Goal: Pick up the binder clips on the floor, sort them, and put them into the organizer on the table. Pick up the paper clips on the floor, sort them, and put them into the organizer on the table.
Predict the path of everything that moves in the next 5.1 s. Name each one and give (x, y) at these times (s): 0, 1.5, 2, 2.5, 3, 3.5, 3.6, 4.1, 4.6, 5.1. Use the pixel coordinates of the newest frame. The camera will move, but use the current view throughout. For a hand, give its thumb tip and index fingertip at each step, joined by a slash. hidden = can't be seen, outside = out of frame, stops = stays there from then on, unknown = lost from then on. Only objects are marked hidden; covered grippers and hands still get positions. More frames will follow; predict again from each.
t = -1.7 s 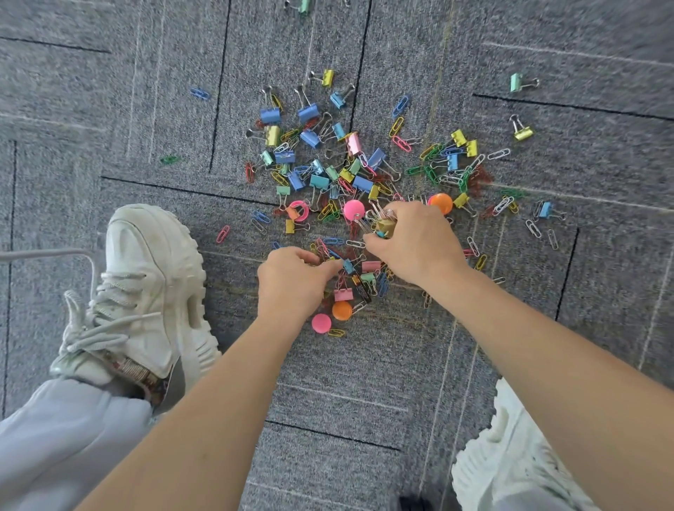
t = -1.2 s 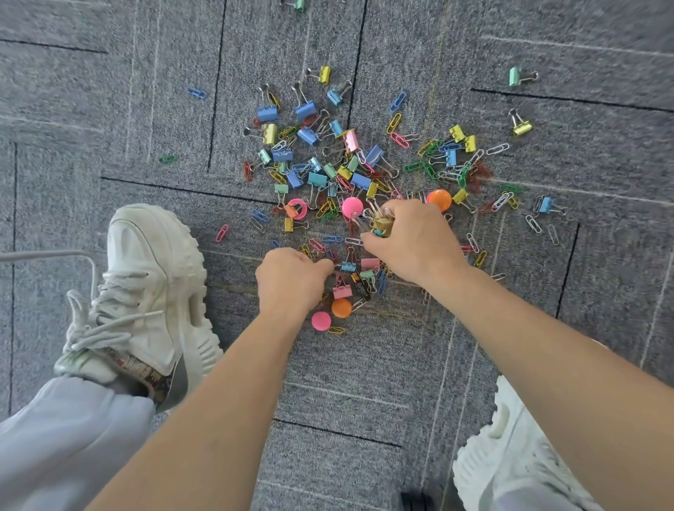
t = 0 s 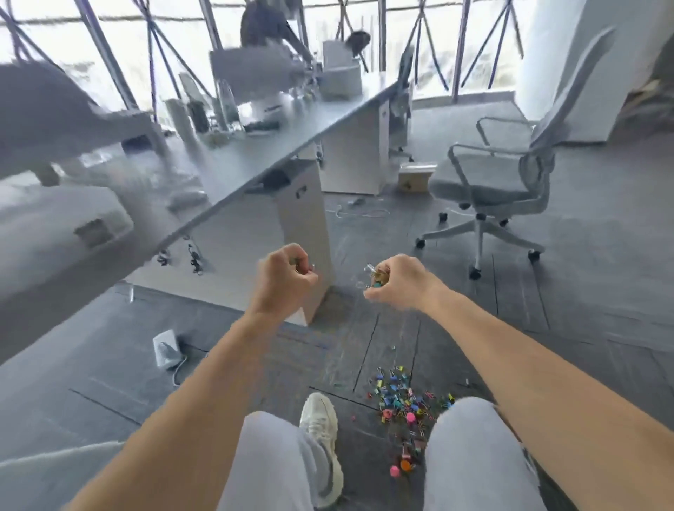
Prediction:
bunch of assorted binder clips: (378, 277) (98, 166) (47, 185) (53, 218) hidden hidden hidden hidden hidden hidden
small handful of binder clips: (303, 266) (22, 178) (30, 212) (27, 238) hidden hidden hidden hidden hidden hidden
left hand: (308, 275)/(305, 275) (42, 199)/(33, 192) (46, 230)/(38, 226) (35, 224)/(33, 222) (150, 251)/(144, 255) (393, 454)/(393, 452) (410, 464)/(411, 466) (411, 438)/(408, 441) (417, 449)/(413, 445) (415, 446)/(411, 443)
right hand: (368, 293)/(385, 292) (91, 188)/(111, 186) (57, 202)/(63, 193) (59, 205)/(59, 203) (201, 257)/(208, 255) (477, 458)/(486, 454) (517, 477)/(525, 476) (476, 440)/(481, 445) (449, 446)/(455, 448) (420, 441)/(421, 440)

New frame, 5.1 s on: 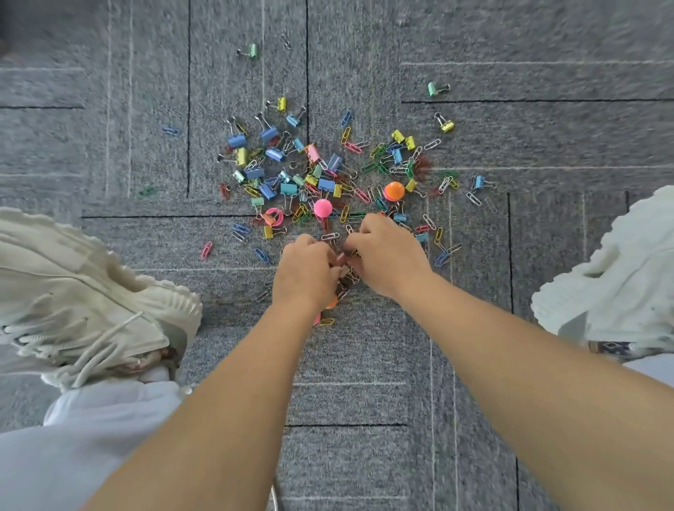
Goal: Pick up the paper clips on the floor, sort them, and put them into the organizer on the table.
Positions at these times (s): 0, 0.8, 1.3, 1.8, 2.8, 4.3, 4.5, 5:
left hand: (341, 262)/(332, 257) (346, 261)/(352, 234) (354, 256)/(352, 246) (326, 227)/(338, 214) (334, 255)/(301, 255) (328, 276)/(308, 301) (329, 279)/(311, 294) (321, 271)/(316, 252)
right hand: (348, 253)/(350, 245) (368, 255)/(369, 255) (359, 253)/(375, 246) (401, 222)/(390, 198) (399, 211)/(411, 223) (419, 192)/(401, 193) (393, 200)/(410, 207) (391, 238)/(415, 229)

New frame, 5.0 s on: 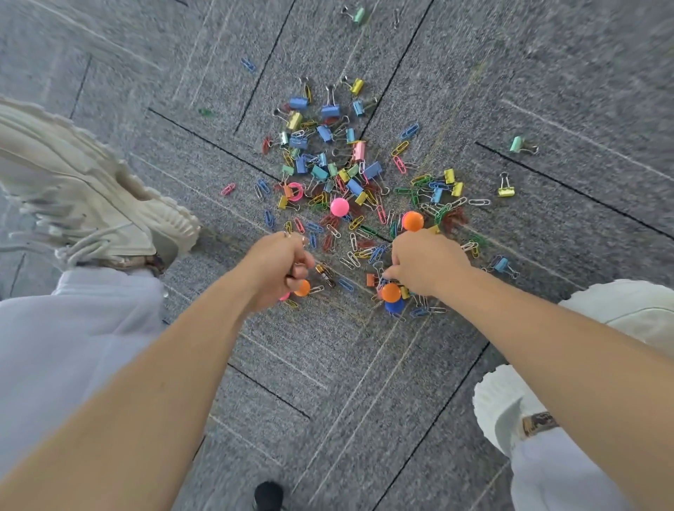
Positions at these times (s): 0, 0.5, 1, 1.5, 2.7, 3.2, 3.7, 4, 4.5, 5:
bunch of green and yellow binder clips: hidden (439, 253) (444, 265) hidden (443, 246) (455, 229) hidden hidden hidden hidden
bunch of pink and yellow binder clips: (292, 270) (351, 258) hidden hidden (354, 227) (375, 221) (387, 223) (390, 214) (377, 231) (388, 225)
round orange magnet: (391, 293) (391, 293) (391, 293) (391, 293) (385, 250) (397, 229) (411, 229) (412, 220) stops
left hand: (301, 265)/(309, 245) (367, 264)/(354, 265) (374, 260)/(367, 272) (390, 269)/(383, 277) (384, 239)/(364, 230) (391, 202)/(380, 236) (390, 201)/(404, 221) (391, 200)/(395, 219) (387, 192)/(410, 206) (406, 194)/(400, 199)
right hand: (384, 268)/(408, 274) (422, 241)/(426, 242) (421, 251)/(427, 257) (414, 273)/(421, 283) (421, 236)/(439, 233) (435, 213)/(434, 220) (403, 211)/(420, 229) (426, 207)/(447, 212) (418, 191)/(420, 208) (408, 196)/(422, 233)

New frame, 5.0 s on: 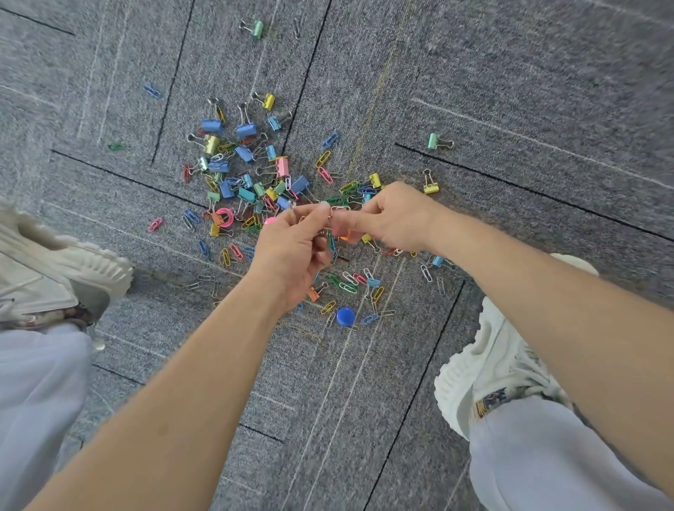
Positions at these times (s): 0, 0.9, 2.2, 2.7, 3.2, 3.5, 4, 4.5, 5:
bunch of green and yellow binder clips: hidden hidden (457, 188) (475, 178) (461, 183) (453, 186) (445, 173) (436, 160) (407, 189)
bunch of pink and yellow binder clips: (317, 242) (308, 254) (335, 183) (356, 177) hidden hidden hidden (362, 156) (302, 184)
mint green binder clip: (433, 141) (433, 141) (433, 141) (433, 141) (433, 141) (433, 141) (431, 141) (426, 165) (395, 173)
yellow binder clip: (431, 189) (431, 189) (431, 189) (431, 189) (443, 186) (452, 184) hidden hidden hidden
left hand: (329, 208)/(324, 214) (314, 237)/(324, 220) (362, 189)/(359, 189) (370, 150)/(380, 155) (387, 179)/(364, 181) (364, 173)/(359, 165) (403, 189)/(378, 178) (379, 166)/(365, 183) (320, 156)/(315, 152)
right hand: (328, 211)/(353, 244) (373, 241)/(387, 236) (453, 187)/(433, 161) (463, 142)/(456, 160) (416, 189)/(441, 188) (443, 173)/(449, 175) (426, 142)/(444, 135) (426, 164)/(430, 177) (393, 177)/(379, 170)

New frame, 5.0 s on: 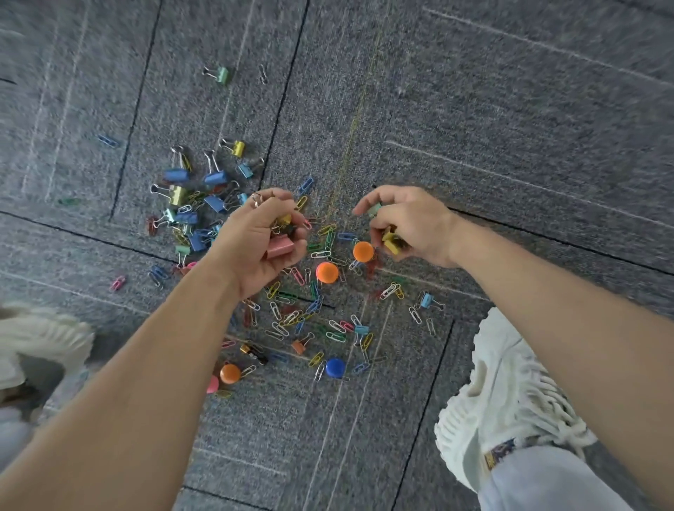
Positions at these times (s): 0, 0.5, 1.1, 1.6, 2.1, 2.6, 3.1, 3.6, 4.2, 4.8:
bunch of green and yellow binder clips: (390, 234) (189, 160) hidden hidden outside outside hidden hidden hidden hidden
bunch of pink and yellow binder clips: (280, 237) outside hidden hidden hidden outside outside hidden hidden hidden
mint green binder clip: (374, 210) (284, 148) hidden hidden outside outside outside hidden hidden hidden
left hand: (298, 207)/(293, 204) outside unknown
right hand: (374, 222)/(359, 216) (135, 278)/(103, 213) unknown

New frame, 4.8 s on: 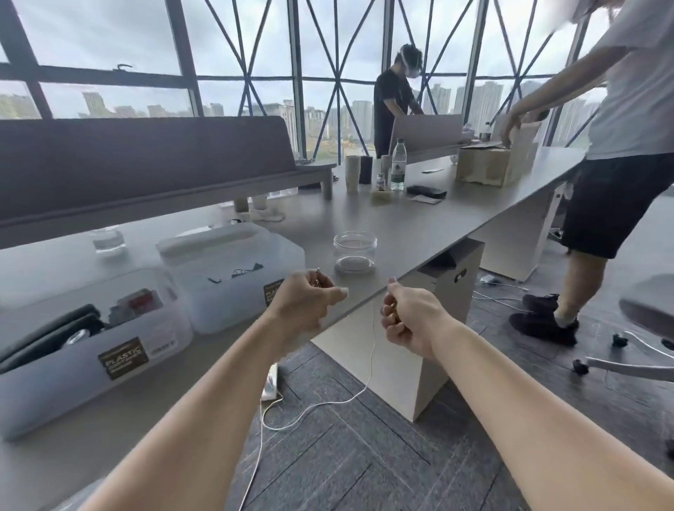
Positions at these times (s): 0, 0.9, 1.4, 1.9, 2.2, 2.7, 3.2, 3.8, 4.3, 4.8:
bunch of pink and yellow binder clips: (316, 280) (225, 276) hidden hidden hidden hidden hidden hidden hidden hidden
left hand: (345, 292)/(332, 295) (255, 243)/(258, 246) (483, 373)/(484, 376) outside outside outside outside outside outside outside
right hand: (388, 282)/(390, 301) (265, 231)/(273, 241) (533, 401)/(534, 400) outside outside outside outside outside outside outside

